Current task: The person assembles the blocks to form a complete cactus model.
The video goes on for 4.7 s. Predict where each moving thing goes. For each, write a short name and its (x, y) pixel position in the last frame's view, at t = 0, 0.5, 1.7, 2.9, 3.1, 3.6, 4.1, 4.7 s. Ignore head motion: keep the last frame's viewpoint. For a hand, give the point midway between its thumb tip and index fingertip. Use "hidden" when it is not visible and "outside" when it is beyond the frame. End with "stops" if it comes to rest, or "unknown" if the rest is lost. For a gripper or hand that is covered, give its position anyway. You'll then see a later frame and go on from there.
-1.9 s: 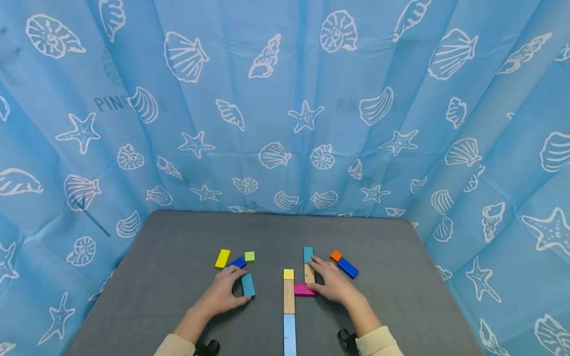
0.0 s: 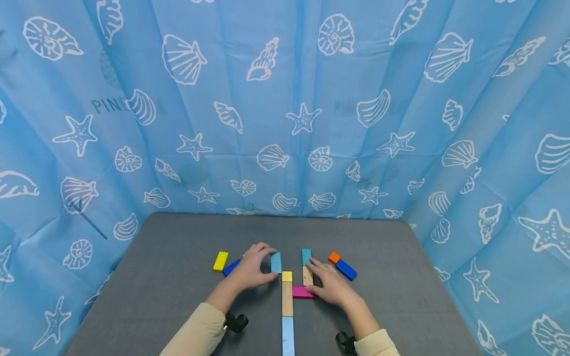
teal rectangular block: (275, 263) (283, 261) stops
left hand: (283, 263) (290, 261) (292, 264) (297, 296) stops

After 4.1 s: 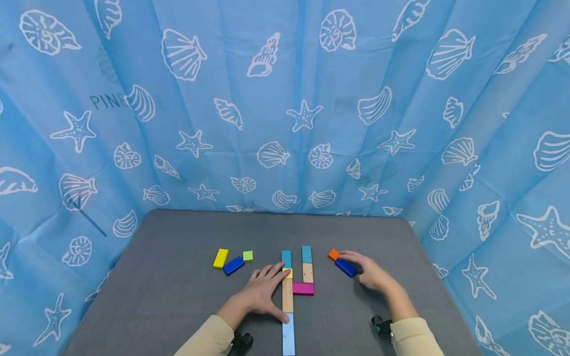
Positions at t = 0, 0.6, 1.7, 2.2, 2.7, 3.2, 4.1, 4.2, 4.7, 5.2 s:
dark blue rectangular block: (346, 267) (349, 270) (351, 272) (344, 263) (338, 257) (331, 253) (318, 247) (317, 247) (310, 246) (305, 244)
right hand: (357, 267) (352, 272) (355, 274) (348, 264) (343, 258) (336, 253) (323, 247) (321, 247) (315, 246) (309, 245)

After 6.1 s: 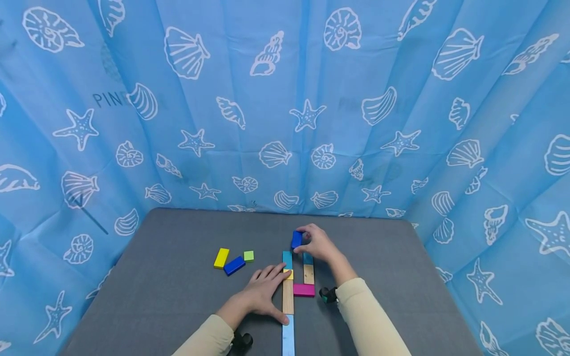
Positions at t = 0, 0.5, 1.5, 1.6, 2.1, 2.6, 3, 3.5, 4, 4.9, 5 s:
right hand: (300, 240) (293, 237) (291, 241) (291, 240) (295, 233) (301, 233) (307, 237) (324, 243) (338, 248) (342, 255) (342, 256)

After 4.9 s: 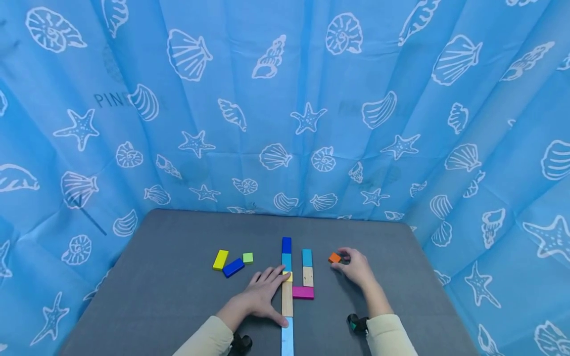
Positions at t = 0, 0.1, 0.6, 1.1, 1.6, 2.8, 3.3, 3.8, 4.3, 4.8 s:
small orange square block: (334, 258) (334, 258) (334, 257) (331, 251) (325, 246) (306, 236) (298, 231) (289, 229) stops
right hand: (341, 257) (342, 258) (341, 259) (338, 252) (331, 247) (312, 236) (303, 231) (294, 229) stops

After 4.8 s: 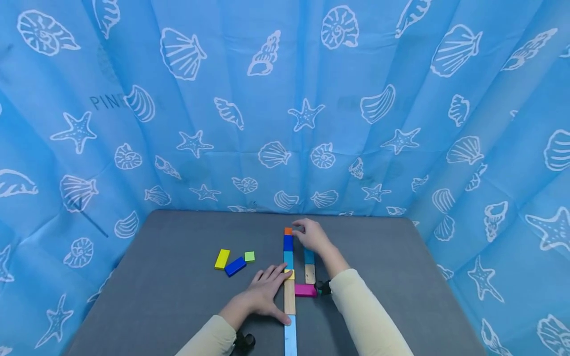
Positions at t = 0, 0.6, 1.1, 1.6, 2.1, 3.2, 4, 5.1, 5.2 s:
dark blue rectangular block: (235, 266) (235, 266) (235, 266) (235, 266) (238, 266) (261, 268) (272, 265) (276, 265) (277, 265)
left hand: (299, 294) (300, 295) (276, 272) (245, 265) (245, 266) (268, 267) (278, 264) (284, 265) (284, 265)
right hand: (298, 229) (309, 263) (311, 272) stops

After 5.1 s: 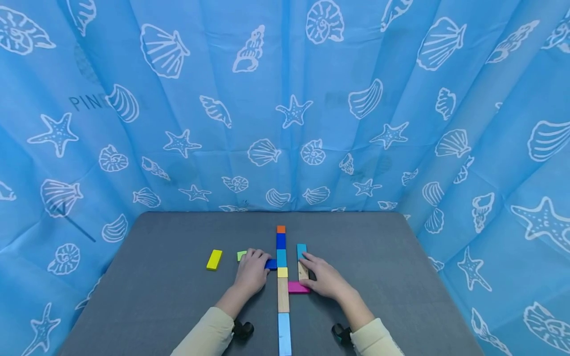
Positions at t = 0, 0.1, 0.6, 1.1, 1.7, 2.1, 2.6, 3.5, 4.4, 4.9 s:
yellow rectangular block: (214, 259) (214, 259) (214, 259) (214, 259) (214, 259) (213, 258) (213, 259) (218, 256) (230, 243) (241, 242)
left hand: (277, 263) (277, 263) (269, 254) (252, 250) (232, 246) (219, 250) (218, 257) (225, 254) (237, 243) (247, 241)

